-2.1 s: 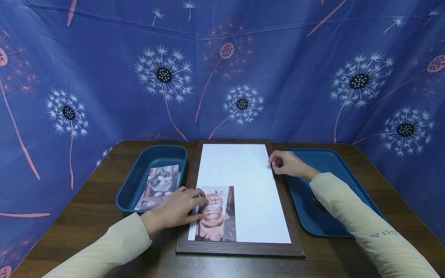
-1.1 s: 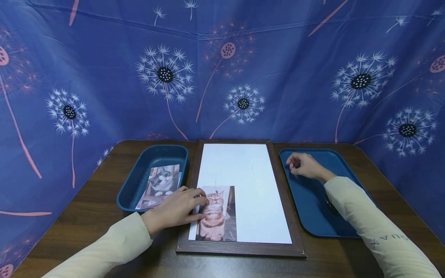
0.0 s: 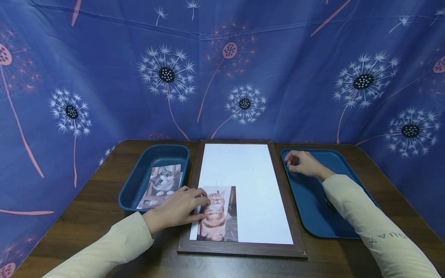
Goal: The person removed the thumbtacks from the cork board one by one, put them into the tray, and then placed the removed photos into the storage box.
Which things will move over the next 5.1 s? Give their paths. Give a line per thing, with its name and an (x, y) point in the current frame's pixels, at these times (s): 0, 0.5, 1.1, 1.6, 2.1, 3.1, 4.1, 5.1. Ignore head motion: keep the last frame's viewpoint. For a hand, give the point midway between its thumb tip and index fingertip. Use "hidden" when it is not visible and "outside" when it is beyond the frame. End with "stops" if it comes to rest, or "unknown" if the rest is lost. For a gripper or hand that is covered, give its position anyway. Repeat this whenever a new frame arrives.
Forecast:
right hand: (293, 166) (283, 166) (268, 172) (256, 179) (245, 185) (233, 191) stops

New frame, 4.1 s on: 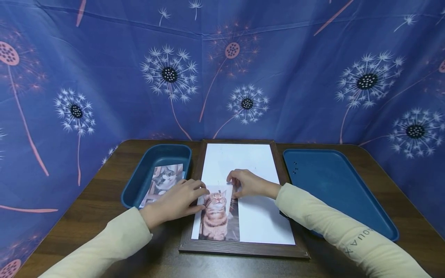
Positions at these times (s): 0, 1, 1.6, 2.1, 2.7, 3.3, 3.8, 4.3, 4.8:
orange cat photo: (220, 212) (220, 212) (220, 211) (221, 210) (221, 209) (222, 207) (220, 200) (218, 189) (210, 179)
left hand: (211, 203) (184, 171) (160, 164) (147, 162) (139, 166) (138, 170) stops
right hand: (234, 191) (234, 192) (235, 189) (236, 188) (237, 189) (238, 182) (239, 176) (238, 168) (230, 160)

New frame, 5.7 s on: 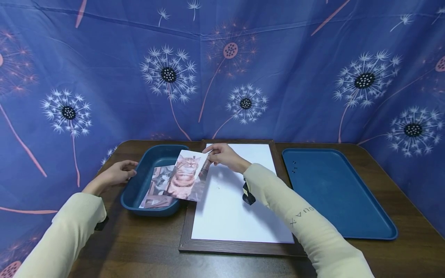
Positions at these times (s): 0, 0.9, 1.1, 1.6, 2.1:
orange cat photo: (188, 175) (167, 176) (164, 176) (164, 181) (163, 181)
right hand: (209, 156) (188, 156) (185, 155) (179, 158) (181, 157)

